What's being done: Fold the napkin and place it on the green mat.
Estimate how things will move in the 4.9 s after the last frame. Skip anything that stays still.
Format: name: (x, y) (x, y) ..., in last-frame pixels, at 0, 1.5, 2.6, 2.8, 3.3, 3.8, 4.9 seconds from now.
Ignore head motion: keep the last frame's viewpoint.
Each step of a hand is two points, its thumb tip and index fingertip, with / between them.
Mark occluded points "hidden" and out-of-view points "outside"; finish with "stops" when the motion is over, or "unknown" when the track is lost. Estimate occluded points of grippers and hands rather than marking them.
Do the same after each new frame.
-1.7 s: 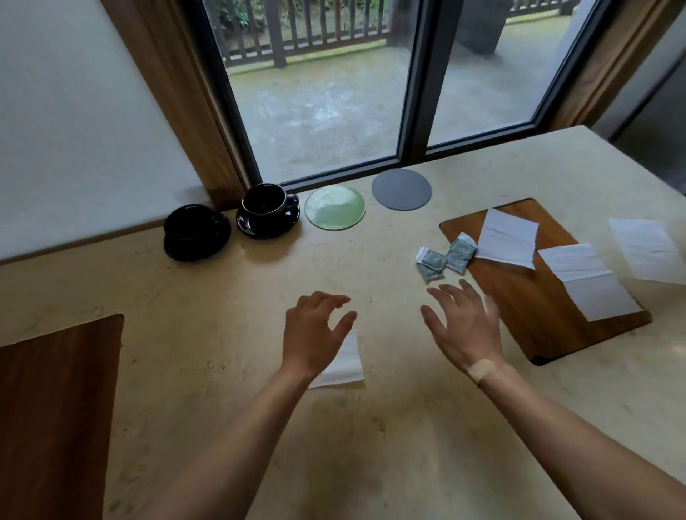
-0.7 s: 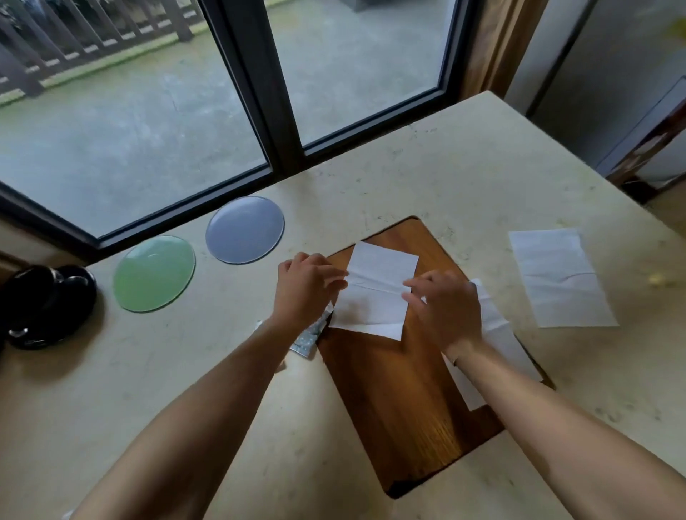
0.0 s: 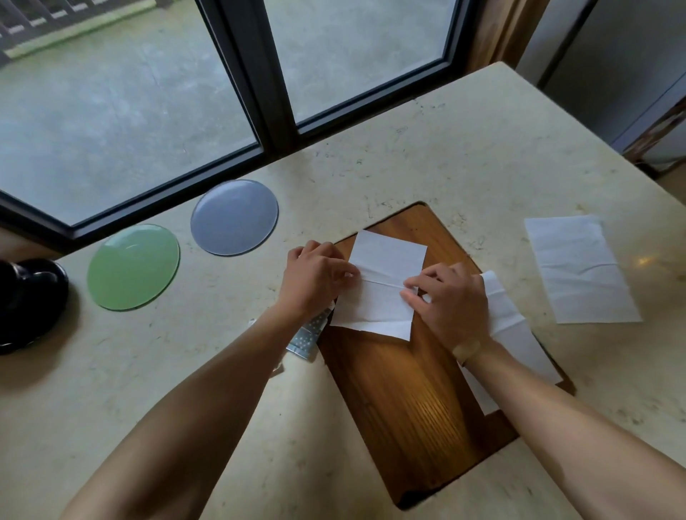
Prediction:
white paper napkin: (379, 285) (283, 354) outside outside outside outside outside
left hand: (355, 275)/(357, 268) (235, 327)/(238, 329) outside outside outside outside outside/(45, 519)
right hand: (404, 292)/(413, 283) (303, 335)/(317, 313) outside/(113, 508) outside/(129, 494) outside/(137, 487) outside/(142, 475) outside/(143, 481)

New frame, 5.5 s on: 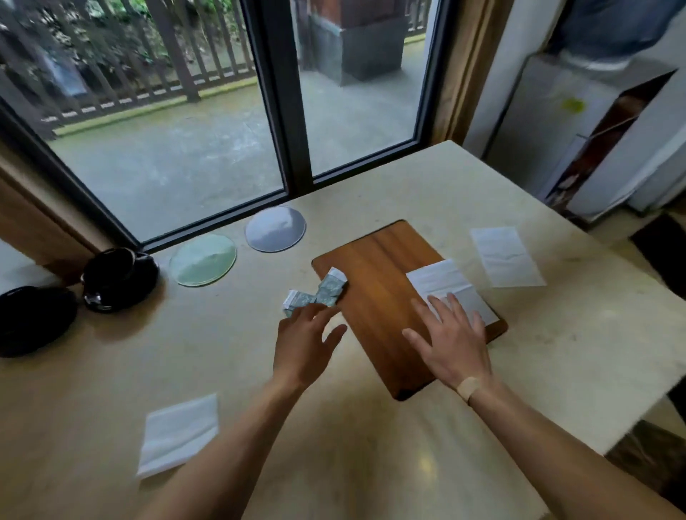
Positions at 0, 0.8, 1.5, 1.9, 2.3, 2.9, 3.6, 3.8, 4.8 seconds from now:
white paper napkin: (448, 289) (451, 302) (450, 299) (432, 291) (360, 318) (197, 404) (193, 427) stops
left hand: (343, 327)/(339, 309) (436, 297)/(430, 294) (432, 293)/(430, 293) (411, 283)/(409, 281) (327, 301)/(327, 302) (151, 408)/(149, 401) (153, 437)/(154, 432) (151, 432)/(150, 425) (162, 419)/(159, 404)
right hand: (408, 326)/(417, 297) (475, 284)/(470, 282) (473, 283)/(472, 282) (449, 276)/(450, 273) (372, 304)/(373, 300) (218, 389)/(222, 389) (210, 416)/(218, 402) (208, 410)/(215, 396) (219, 399)/(223, 375)

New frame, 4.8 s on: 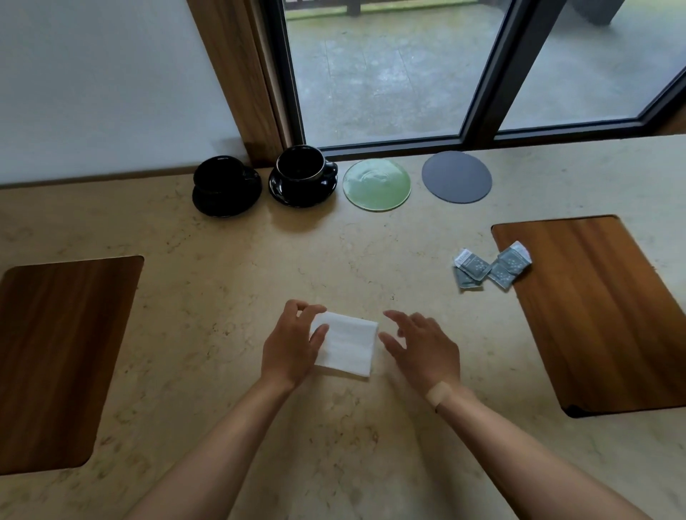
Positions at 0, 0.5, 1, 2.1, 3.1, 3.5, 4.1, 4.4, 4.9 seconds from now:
white paper napkin: outside outside outside outside outside (594, 302) (406, 325) (369, 325) (347, 340)
left hand: (323, 323)/(320, 308) (518, 298)/(514, 278) outside outside outside (559, 275)/(560, 278) (372, 298)/(368, 316) (339, 295)/(339, 309) (318, 311)/(318, 319)
right hand: (383, 330)/(387, 308) (594, 317)/(598, 293) outside outside outside (616, 289)/(602, 285) (421, 311)/(423, 313) (389, 310)/(392, 313) (371, 329)/(376, 333)

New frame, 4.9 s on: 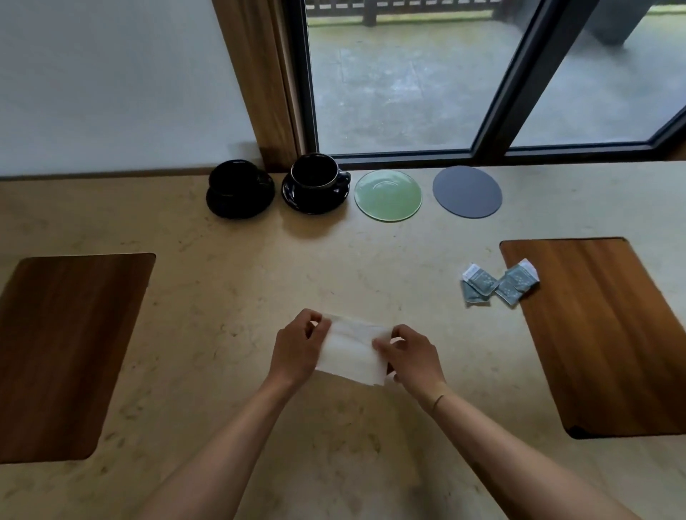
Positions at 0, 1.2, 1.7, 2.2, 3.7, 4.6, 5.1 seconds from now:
white paper napkin: (353, 350) (348, 351) (348, 350) (346, 352) (373, 318) (426, 320) (496, 317)
left hand: (326, 319)/(325, 326) (325, 324)/(317, 329) (325, 325)/(311, 312) (333, 326)/(333, 316) (375, 301)/(349, 269) (392, 296)/(390, 296) (452, 273)/(447, 310)
right hand: (377, 340)/(382, 344) (376, 337)/(380, 349) (374, 337)/(391, 332) (369, 335)/(373, 327) (377, 311)/(368, 306) (443, 302)/(441, 312) (512, 279)/(490, 300)

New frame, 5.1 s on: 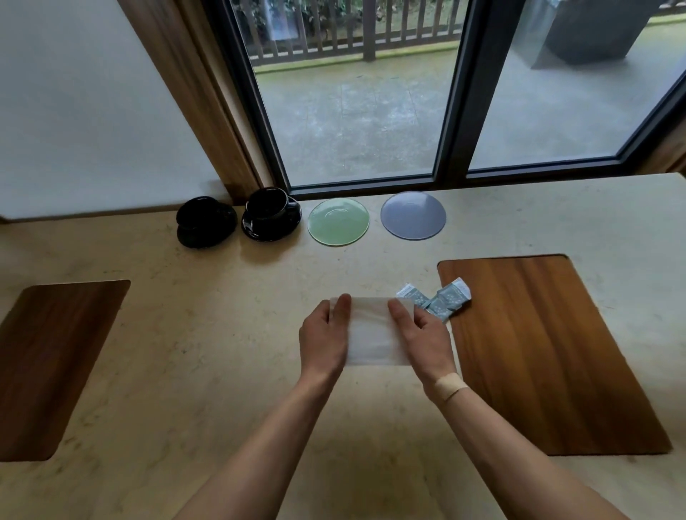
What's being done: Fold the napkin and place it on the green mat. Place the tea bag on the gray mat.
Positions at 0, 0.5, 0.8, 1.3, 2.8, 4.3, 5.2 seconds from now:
white paper napkin: (374, 331) (363, 307) (341, 288) (343, 226) (342, 219) stops
left hand: (343, 292)/(342, 326) (329, 272)/(333, 299) (312, 263)/(320, 282) (316, 210)/(319, 223) (318, 218)/(313, 201) (403, 298)/(391, 278) (407, 298)/(403, 306)
right hand: (390, 297)/(386, 317) (382, 272)/(372, 290) (365, 259)/(358, 272) (362, 209)/(361, 215) (358, 209)/(368, 207) (515, 308)/(519, 288) (485, 293)/(485, 298)

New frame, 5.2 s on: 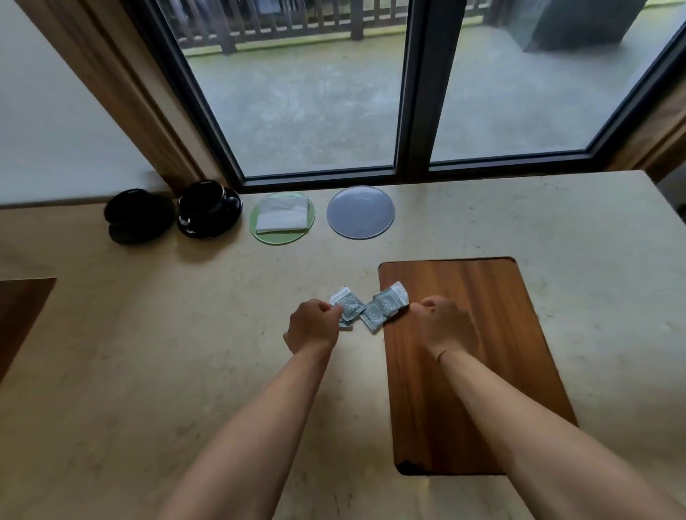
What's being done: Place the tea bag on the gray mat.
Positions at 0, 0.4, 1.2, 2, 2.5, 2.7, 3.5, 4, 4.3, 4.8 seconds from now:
blue-green tea bag packets: (347, 306) (346, 300) (349, 298) (332, 304) (343, 312) (346, 312) (345, 311) (345, 312) (344, 313) (342, 305)
left hand: (336, 304)/(333, 313) (351, 295)/(330, 303) (354, 297)/(335, 295) (324, 293)/(323, 298) (343, 304)/(334, 303) (343, 301)/(330, 301) (349, 306)/(326, 302) (353, 308)/(336, 310) (351, 308)/(339, 309) (347, 302)/(348, 300)
right hand: (416, 301)/(420, 306) (401, 289)/(419, 298) (393, 291)/(405, 291) (396, 303)/(400, 305) (388, 310)/(392, 315) (395, 304)/(399, 312) (374, 309)/(400, 311) (375, 307)/(386, 307) (382, 302)/(388, 297) (381, 305)/(382, 303)

